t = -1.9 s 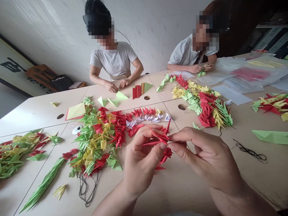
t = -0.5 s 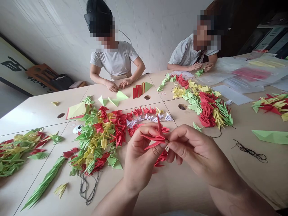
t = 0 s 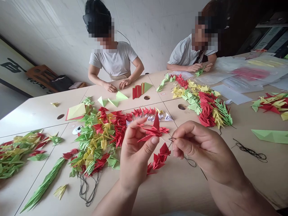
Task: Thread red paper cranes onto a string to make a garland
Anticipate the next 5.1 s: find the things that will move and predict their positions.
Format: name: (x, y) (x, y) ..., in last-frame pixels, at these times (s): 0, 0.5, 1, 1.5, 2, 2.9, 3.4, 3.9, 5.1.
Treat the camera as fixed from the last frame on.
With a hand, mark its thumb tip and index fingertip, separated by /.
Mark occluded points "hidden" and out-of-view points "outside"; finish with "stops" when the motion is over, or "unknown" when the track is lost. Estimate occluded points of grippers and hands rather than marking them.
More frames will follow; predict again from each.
red paper crane: (153, 131) (160, 136) (156, 131) (153, 134) hidden hidden hidden hidden (159, 134)
red crane garland on black string: (159, 159) (160, 159) (162, 157) (163, 158) (163, 157) (164, 157) (165, 154) (164, 155) (168, 156)
left hand: (157, 137)/(146, 120) (158, 140)/(159, 127) (158, 142)/(167, 140) (163, 145)/(166, 145) (161, 146)/(165, 147) (161, 145)/(164, 147) (161, 143)/(164, 143) (163, 144)/(164, 155) (168, 148)/(167, 150)
right hand: (174, 140)/(175, 144) (174, 139)/(175, 145) (172, 142)/(173, 147) (167, 147)/(167, 151) (168, 146)/(164, 151) (168, 144)/(165, 150) (169, 143)/(174, 154) (164, 147)/(167, 155) (171, 145)/(173, 155)

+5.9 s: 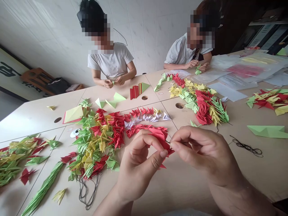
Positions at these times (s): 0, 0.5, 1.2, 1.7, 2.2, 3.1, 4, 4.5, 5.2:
red paper crane: (160, 140) (160, 139) (160, 139) (161, 140) (159, 141) (167, 144) (167, 146) (164, 143) (155, 141)
red crane garland on black string: (168, 154) (169, 153) (170, 151) (169, 154) (166, 156) (161, 161) (163, 160) (163, 161) (160, 162)
left hand: (166, 151)/(165, 154) (167, 153)/(167, 158) (168, 152)/(167, 157) (167, 153)/(166, 156) (164, 151)/(156, 140) (164, 148)/(159, 149) (166, 154)/(177, 154) (162, 154)/(184, 152) (164, 148)/(166, 136)
right hand: (171, 142)/(174, 153) (172, 142)/(175, 152) (171, 140)/(174, 148) (170, 145)/(173, 153) (169, 145)/(172, 153) (170, 136)/(170, 139) (169, 135)/(169, 140) (167, 133)/(167, 139) (165, 143)/(166, 147)

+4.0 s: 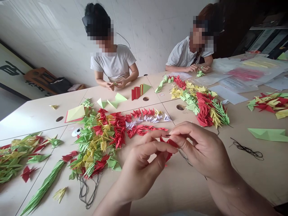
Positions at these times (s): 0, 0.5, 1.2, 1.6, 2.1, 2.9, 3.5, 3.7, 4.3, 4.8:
red paper crane: (169, 145) (166, 143) (158, 141) (154, 136) (153, 137) (157, 137) (160, 133) (160, 133) (163, 135) (159, 135)
left hand: (168, 153)/(179, 153) (164, 153)/(186, 151) (166, 148)/(168, 136) (161, 141)/(162, 147) (159, 141)/(161, 148) (160, 141)/(161, 152) (159, 143)/(164, 144) (160, 143)/(165, 144) (161, 143)/(165, 150) (163, 144)/(165, 145)
right hand: (171, 135)/(171, 140) (169, 133)/(169, 138) (167, 142)/(168, 147) (163, 143)/(166, 148) (162, 143)/(164, 149) (161, 144)/(163, 150) (164, 140)/(165, 145) (164, 140)/(166, 148) (166, 140)/(169, 149) (165, 140)/(167, 146)

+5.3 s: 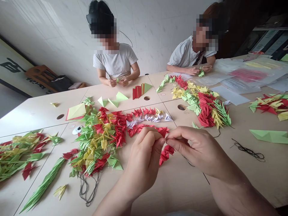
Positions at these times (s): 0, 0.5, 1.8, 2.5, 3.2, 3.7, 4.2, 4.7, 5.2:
left hand: (161, 140)/(163, 149) (165, 143)/(166, 146) (163, 142)/(169, 131) (160, 143)/(169, 131) (159, 142)/(167, 130) (157, 141)/(165, 129) stops
right hand: (166, 139)/(169, 147) (168, 139)/(170, 145) (171, 139)/(169, 146) (170, 138)/(168, 145) (170, 136)/(167, 143) (168, 137)/(163, 137) (167, 136)/(166, 141) stops

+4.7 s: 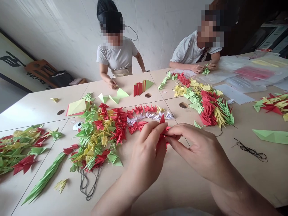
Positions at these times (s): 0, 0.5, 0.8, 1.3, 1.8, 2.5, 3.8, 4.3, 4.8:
red paper crane: (162, 130) (163, 129) (163, 129) (173, 131) (177, 146) (177, 158) (168, 144) (172, 146) (170, 143)
red crane garland on black string: hidden hidden hidden (167, 145) (159, 154) (154, 160) (161, 157) (164, 157) (164, 155)
left hand: (160, 138)/(169, 125) (161, 138)/(169, 125) (160, 137)/(169, 124) (162, 140)/(167, 116) (165, 149)/(150, 136) (175, 167)/(173, 150) (162, 142)/(167, 134) (166, 148)/(173, 145) (162, 145)/(172, 145)
right hand: (170, 135)/(166, 137) (170, 133)/(166, 139) (170, 133)/(165, 136) (169, 133)/(168, 120) (176, 144)/(174, 146) (180, 153)/(175, 157) (178, 144)/(177, 144) (177, 140)/(175, 141) (176, 142)/(173, 139)

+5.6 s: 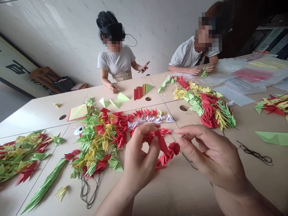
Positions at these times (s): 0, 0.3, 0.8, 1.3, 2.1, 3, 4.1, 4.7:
red paper crane: (158, 139) (166, 155) (165, 170) (143, 186) outside (138, 176) (143, 145) (143, 145)
red crane garland on black string: (168, 155) (161, 164) (153, 175) (167, 173) (166, 174) (176, 193) (171, 170) (168, 181)
left hand: (155, 138)/(158, 134) (166, 141)/(168, 141) (173, 148)/(171, 150) (147, 164)/(141, 171) outside/(157, 214) (144, 159)/(142, 165) (140, 156)/(135, 144) (177, 196)/(174, 203)
right hand: (179, 138)/(176, 133) (172, 145)/(169, 134) (171, 157)/(160, 141) (183, 176)/(174, 167) (185, 173)/(183, 178) (197, 187)/(199, 194) (232, 183)/(217, 171) (226, 202)/(208, 192)

